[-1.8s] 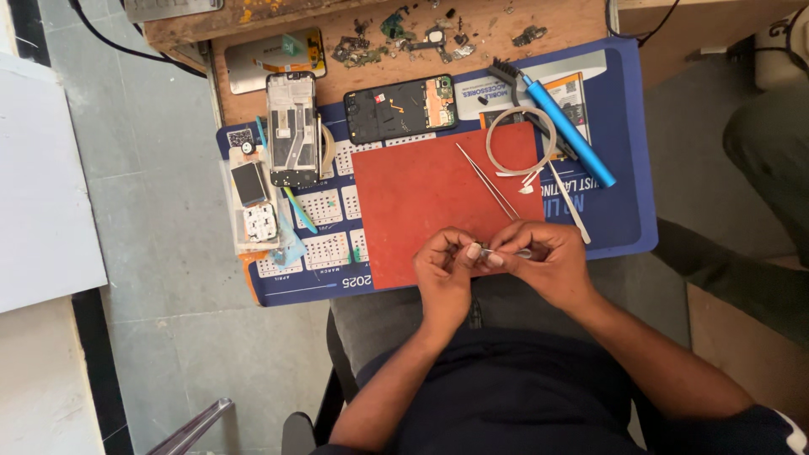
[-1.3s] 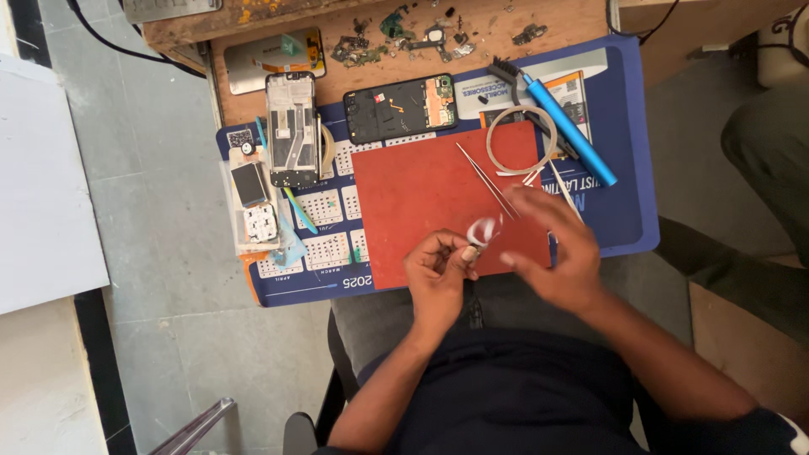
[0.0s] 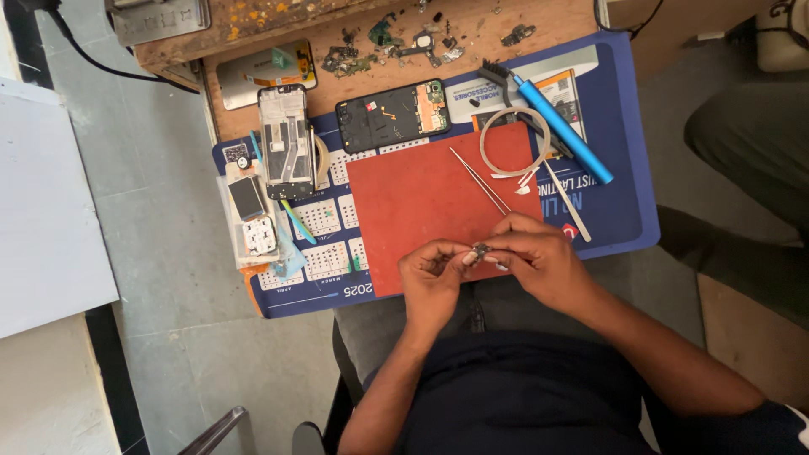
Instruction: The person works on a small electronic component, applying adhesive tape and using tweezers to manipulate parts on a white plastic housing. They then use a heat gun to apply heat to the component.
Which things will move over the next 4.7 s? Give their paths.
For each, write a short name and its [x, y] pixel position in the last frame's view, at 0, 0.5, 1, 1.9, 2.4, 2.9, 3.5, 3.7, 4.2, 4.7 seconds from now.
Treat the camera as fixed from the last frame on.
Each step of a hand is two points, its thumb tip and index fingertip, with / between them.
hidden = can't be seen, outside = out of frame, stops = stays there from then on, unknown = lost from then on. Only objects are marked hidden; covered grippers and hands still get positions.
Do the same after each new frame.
white adhesive tape strip: [502, 267] [513, 252] [513, 249] [513, 251] [503, 254] [512, 252] stops
left hand: [470, 251]/[472, 252] [482, 259]/[477, 262] [478, 249]/[482, 257] [483, 256]/[475, 257] [475, 249]/[476, 256] [482, 270]/[484, 252] [478, 257]/[478, 254] [478, 257]/[479, 254] [486, 260]/[484, 259] [482, 251]/[479, 255]
right hand: [491, 256]/[482, 246] [495, 255]/[491, 248] [499, 256]/[492, 245] [492, 257]/[487, 251] [490, 266]/[492, 256] [493, 261]/[497, 255] [494, 259]/[498, 253] [496, 255]/[502, 251] [495, 255]/[491, 249] [496, 260]/[495, 252]

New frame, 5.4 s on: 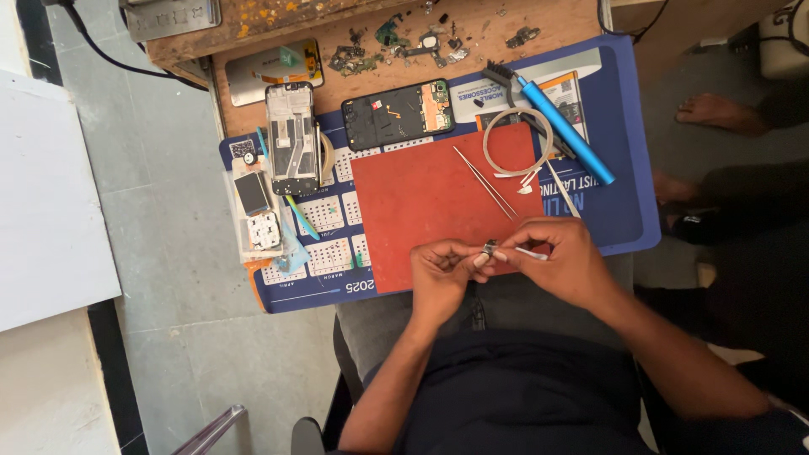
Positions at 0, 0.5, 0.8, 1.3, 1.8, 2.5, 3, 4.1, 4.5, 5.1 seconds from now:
small circuit board: [489, 249] [492, 251] [486, 254] [476, 249] [489, 256] [490, 240] [493, 245] [499, 245] [452, 236] [442, 227]
white adhesive tape strip: [531, 253] [531, 250] [529, 251] [513, 213] [518, 194] stops
left hand: [483, 253]/[486, 250] [488, 253]/[489, 256] [481, 246]/[482, 258] [470, 243]/[471, 255] [484, 249]/[486, 261] [484, 245]/[483, 243] [492, 247]/[487, 231] [491, 242]/[490, 241] [452, 230]/[450, 231] [437, 224]/[433, 224]
right hand: [501, 254]/[503, 249] [501, 253]/[499, 248] [502, 261]/[503, 256] [517, 229]/[507, 207] [495, 257]/[494, 251] [500, 245]/[495, 235] [501, 245]/[493, 239] [504, 248]/[506, 245] [501, 245]/[491, 226] [506, 225]/[496, 216]

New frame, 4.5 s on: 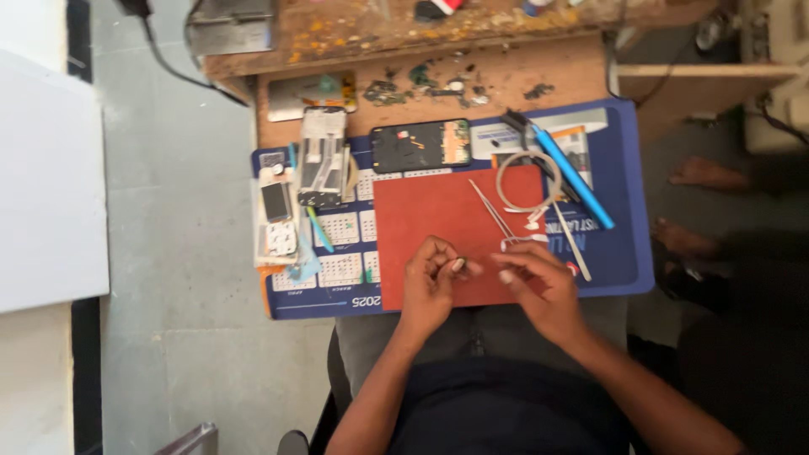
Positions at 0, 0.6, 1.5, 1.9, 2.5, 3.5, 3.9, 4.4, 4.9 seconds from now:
small circuit board: [459, 264] [450, 255] [432, 233] [435, 228] [434, 227] [439, 235] [525, 197] [485, 244] [462, 246]
white circuit board holder with spring clamp: [235, 28] [235, 28] [235, 28] [235, 28] [240, 8] [281, 57] [434, 223] [443, 237] [429, 232]
left hand: [459, 259]/[457, 260] [445, 251]/[442, 251] [391, 140]/[375, 112] unknown
right hand: [504, 277]/[496, 258] [509, 260]/[500, 250] [445, 240]/[439, 217] [442, 235]/[444, 223] [443, 234]/[444, 222] [450, 236]/[452, 229] [531, 204]/[533, 196] [499, 252]/[488, 235] [474, 251]/[468, 238]

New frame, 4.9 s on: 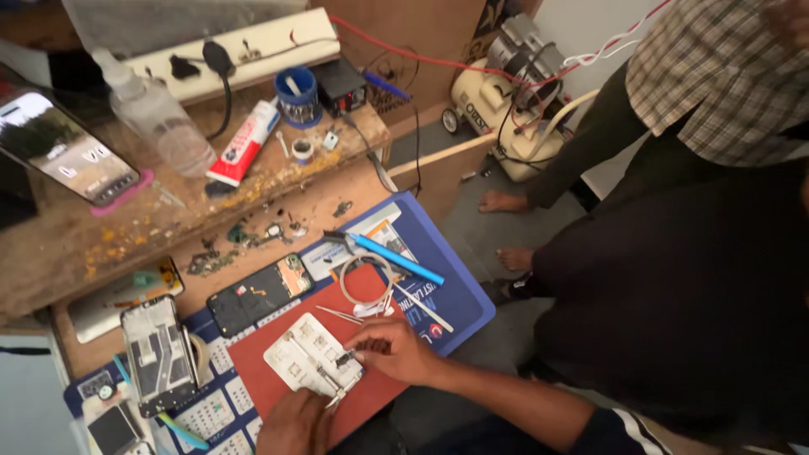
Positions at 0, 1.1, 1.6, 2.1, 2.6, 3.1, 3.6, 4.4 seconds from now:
small circuit board: [348, 358] [339, 379] [310, 394] [311, 397] [326, 387] [329, 391] [331, 393] [340, 398]
left hand: [330, 410]/[328, 399] [334, 373]/[330, 364] [301, 399]/[300, 395] [302, 398]/[299, 397] [314, 397]/[310, 386] [321, 403]/[314, 391] [327, 408]/[318, 396] [332, 414]/[324, 399]
right hand: [360, 356]/[350, 348] [358, 379]/[349, 371] [465, 287]/[478, 250] [479, 430]/[450, 399] [379, 383]/[367, 369] [379, 359]/[367, 358] [371, 365]/[360, 355] [363, 385]/[351, 377]

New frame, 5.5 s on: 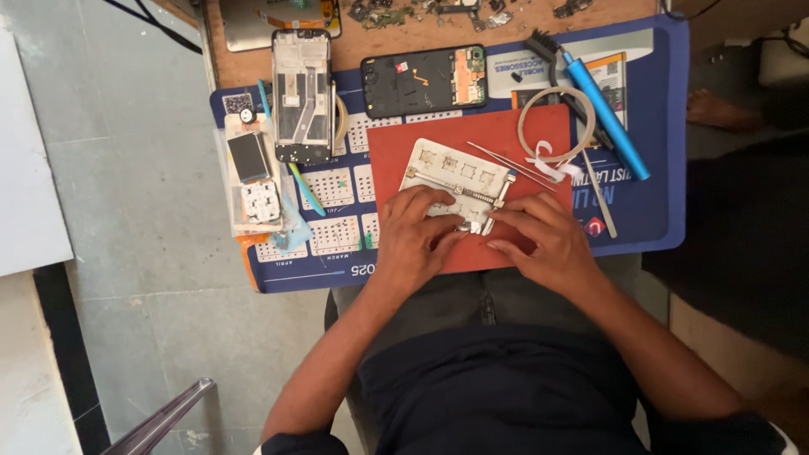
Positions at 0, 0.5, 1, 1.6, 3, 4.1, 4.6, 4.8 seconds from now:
small circuit board: [473, 226] [473, 228] [473, 227] hidden [469, 223] [490, 207] [486, 211] [482, 213]
white circuit board holder with spring clamp: [456, 187] [456, 188] [455, 188] [454, 186] [430, 201] [430, 202] [426, 194] [426, 194]
left hand: [462, 237]/[460, 222] [466, 242]/[467, 215] [464, 240]/[464, 227] [505, 234]/[493, 198] [470, 246]/[470, 238] [465, 253]/[465, 245] [412, 260]/[423, 248] [424, 264]/[414, 226]
right hand: [490, 247]/[490, 213] [490, 245]/[497, 204] [484, 243]/[501, 189] [537, 211]/[526, 190] [472, 215]/[469, 206] [488, 203]/[478, 191] [494, 212]/[484, 196] [493, 209]/[483, 192]

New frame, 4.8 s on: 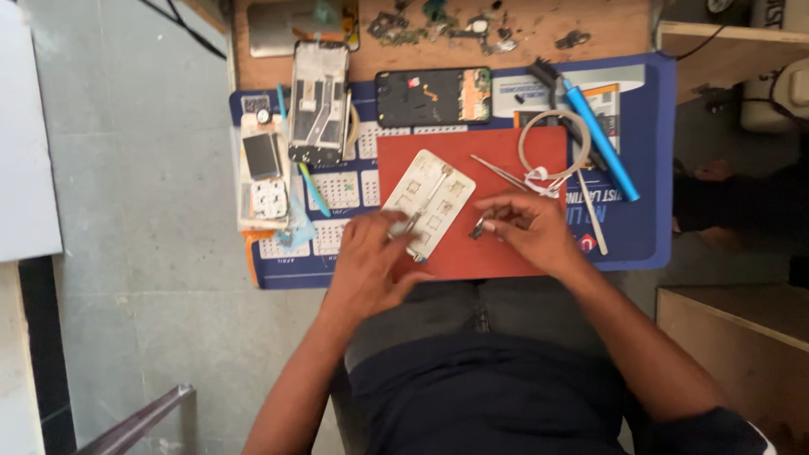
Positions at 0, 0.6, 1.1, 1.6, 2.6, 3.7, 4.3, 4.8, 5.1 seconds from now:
small circuit board: [479, 227] [464, 241] [444, 240] [435, 247] [475, 222] [491, 219] [473, 222] [454, 231] [449, 224]
white circuit board holder with spring clamp: [427, 205] [461, 211] stops
left hand: [421, 272]/[414, 234] [429, 259]/[446, 212] [425, 264]/[419, 229] [425, 256]/[423, 240] [432, 238]/[431, 209] [447, 225]/[448, 212] [436, 226]/[435, 212] stops
right hand: [489, 224]/[480, 207] [469, 238]/[463, 228] [451, 256]/[449, 235] [443, 265]/[443, 243] [485, 239]/[489, 226] [487, 238]/[497, 227] [474, 239]/[480, 230] [459, 248]/[461, 237] [453, 241]/[457, 233]

